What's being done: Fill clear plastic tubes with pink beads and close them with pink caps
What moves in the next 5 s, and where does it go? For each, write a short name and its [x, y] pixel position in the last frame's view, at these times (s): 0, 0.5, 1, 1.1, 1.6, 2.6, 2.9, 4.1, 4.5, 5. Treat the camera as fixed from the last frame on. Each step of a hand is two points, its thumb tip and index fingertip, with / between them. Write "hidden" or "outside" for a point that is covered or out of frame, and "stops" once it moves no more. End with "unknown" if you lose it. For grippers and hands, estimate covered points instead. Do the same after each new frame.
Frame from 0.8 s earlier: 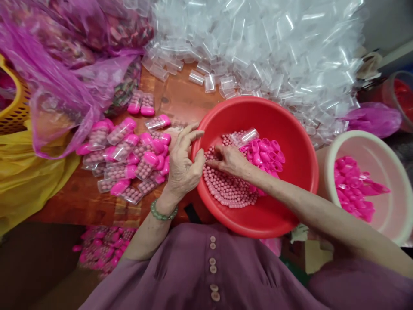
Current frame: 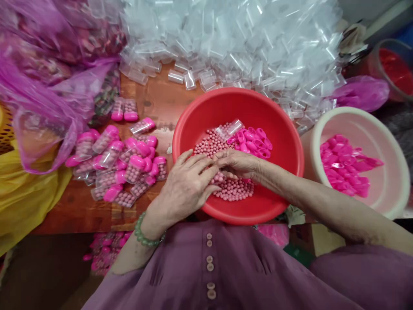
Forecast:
clear plastic tube: [218, 177] [210, 167] [216, 167] [214, 157] [215, 155] [211, 151] [196, 141] [196, 139] [195, 138] [210, 141]
pink cap: hidden hidden hidden hidden hidden hidden hidden [224, 136] [217, 140] [231, 129]
left hand: [220, 186]/[222, 168] [228, 174]/[230, 165] [230, 175]/[229, 164] [229, 172]/[228, 161] [233, 164]/[226, 158] [216, 149]/[222, 137] [205, 133]/[204, 135] [216, 144]/[214, 134] [215, 146]/[211, 132] [223, 148]/[224, 148]
right hand: [213, 168]/[216, 169] [212, 165]/[203, 162] [216, 164]/[214, 167] [219, 158]/[218, 163] [226, 149]/[225, 154] [226, 125]/[219, 119] [232, 126]/[230, 126] [232, 110]/[234, 114] [217, 147]/[206, 135] [230, 134]/[222, 116]

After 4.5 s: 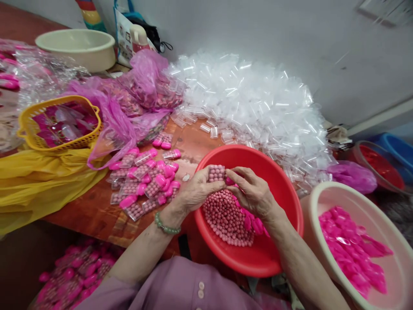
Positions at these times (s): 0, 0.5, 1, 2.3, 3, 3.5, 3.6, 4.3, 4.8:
clear plastic tube: [217, 174] [226, 179] [228, 183] [226, 182] [222, 184] [216, 183] [218, 183] stops
pink cap: [230, 180] [243, 175] [240, 180] [244, 179] [225, 170] [220, 169] [222, 169] [224, 171] [222, 174]
left hand: [231, 183]/[228, 173] [235, 187]/[235, 188] [239, 192]/[235, 193] [236, 189]/[237, 188] [227, 190]/[232, 190] [218, 172]/[224, 179] [220, 172]/[226, 179] [221, 163]/[234, 179] [223, 162]/[234, 174]
right hand: [229, 186]/[223, 174] [242, 178]/[238, 165] [240, 182]/[233, 172] [244, 179]/[237, 172] [226, 169]/[223, 164] [204, 197]/[216, 159] [206, 192]/[219, 159] [213, 191]/[220, 163] [212, 194]/[218, 166]

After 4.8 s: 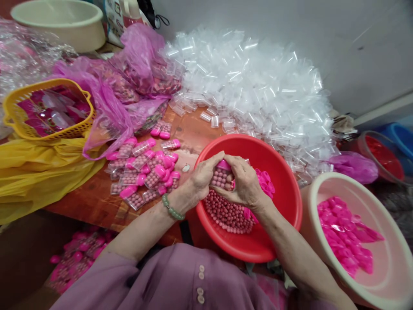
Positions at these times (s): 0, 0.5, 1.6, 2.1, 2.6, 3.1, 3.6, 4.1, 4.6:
clear plastic tube: hidden hidden [227, 162] [217, 170] [218, 176] [219, 183] [220, 192] [234, 185] [234, 184]
left hand: [225, 152]/[235, 165] [217, 147]/[224, 161] [226, 184]/[223, 185] [226, 184]/[224, 186] [227, 184]/[224, 185] [224, 183]/[222, 186] [222, 178]/[228, 171] [238, 192]/[243, 179] [234, 189]/[231, 190]
right hand: [212, 184]/[219, 156] [211, 183]/[214, 152] [221, 165]/[225, 156] [211, 173]/[213, 174] [222, 163]/[220, 165] [208, 195]/[205, 195] [218, 211]/[210, 200] [236, 198]/[229, 182] [237, 194]/[234, 180]

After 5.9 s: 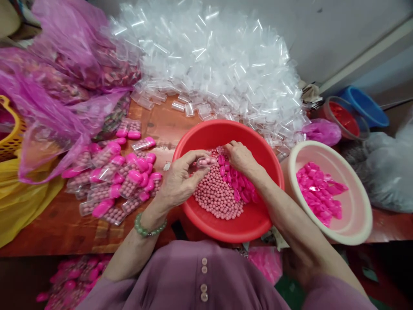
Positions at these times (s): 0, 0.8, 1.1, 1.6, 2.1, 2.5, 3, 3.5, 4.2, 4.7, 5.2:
pink cap: hidden [222, 158] [220, 162] [214, 169] [213, 169] [227, 151] [225, 153] [226, 149] [231, 150] [217, 151] [224, 146]
left hand: [211, 168]/[213, 159] [216, 168]/[212, 164] [224, 171]/[217, 163] [212, 158]/[206, 153] [213, 161]/[211, 158] [226, 171]/[222, 167] [223, 172]/[221, 164] [222, 170]/[222, 163] [217, 164]/[215, 162] [219, 167]/[218, 164] [216, 166]/[214, 163]
right hand: [228, 152]/[223, 152] [231, 143]/[234, 139] [228, 150]/[232, 141] [219, 164]/[213, 158] [210, 171]/[208, 157] [228, 149]/[229, 142] [221, 153]/[223, 147] [224, 149]/[225, 142] [229, 149]/[230, 147] [216, 152]/[216, 148] [223, 146]/[224, 142]

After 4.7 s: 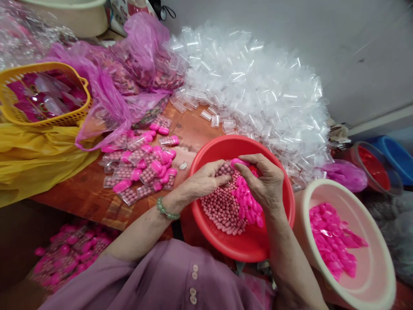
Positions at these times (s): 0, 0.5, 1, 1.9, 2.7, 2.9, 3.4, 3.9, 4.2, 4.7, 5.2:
clear plastic tube: [225, 171] [225, 170] [225, 170] [225, 171] [224, 173] [224, 175] [219, 177] [216, 176] [170, 132] hidden hidden
pink cap: [238, 164] [246, 160] [241, 167] [234, 162] [228, 161] [228, 163] [224, 165] [219, 165] [173, 126] hidden hidden
clear plastic tube: hidden hidden hidden hidden hidden hidden hidden hidden [233, 165] [234, 165] [231, 156]
pink cap: hidden hidden hidden hidden [235, 177] [235, 179] [229, 182] [226, 179] hidden hidden hidden
left hand: [236, 178]/[235, 175] [233, 177]/[231, 174] [231, 176]/[229, 176] [236, 178]/[236, 175] [235, 171]/[231, 177] [234, 173]/[230, 177] [228, 154]/[231, 169] [220, 153]/[223, 167] [178, 126]/[174, 133] [183, 145]/[184, 144] [211, 169]/[217, 165]
right hand: [237, 164]/[238, 160] [245, 161]/[247, 157] [240, 168]/[238, 164] [234, 160]/[238, 159] [218, 178]/[228, 156] [218, 178]/[229, 157] [212, 181]/[223, 155] [210, 183]/[216, 153] [245, 171]/[243, 164] [231, 167]/[232, 162] [222, 162]/[228, 153]

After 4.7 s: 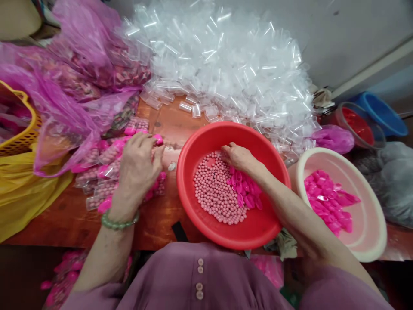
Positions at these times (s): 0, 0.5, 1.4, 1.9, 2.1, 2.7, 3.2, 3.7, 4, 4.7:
clear plastic tube: [225, 153] [220, 145] [225, 145] [213, 154] [208, 166] [206, 192] [216, 185] [213, 176] [222, 179] [217, 178]
left hand: [162, 146]/[163, 144] [198, 164]/[204, 159] [198, 166]/[205, 162] [197, 166]/[205, 162] [196, 166]/[205, 163] [205, 168]/[208, 166] [217, 188]/[222, 180] [225, 186]/[226, 178] [228, 184]/[227, 177] [230, 185]/[230, 175]
right hand: [222, 156]/[222, 151] [211, 154]/[216, 142] [215, 143]/[225, 142] [208, 152]/[212, 154] [197, 168]/[202, 170] [204, 195]/[207, 196] [209, 179]/[208, 180] [205, 177]/[209, 177] [217, 167]/[214, 166] [221, 186]/[227, 175]

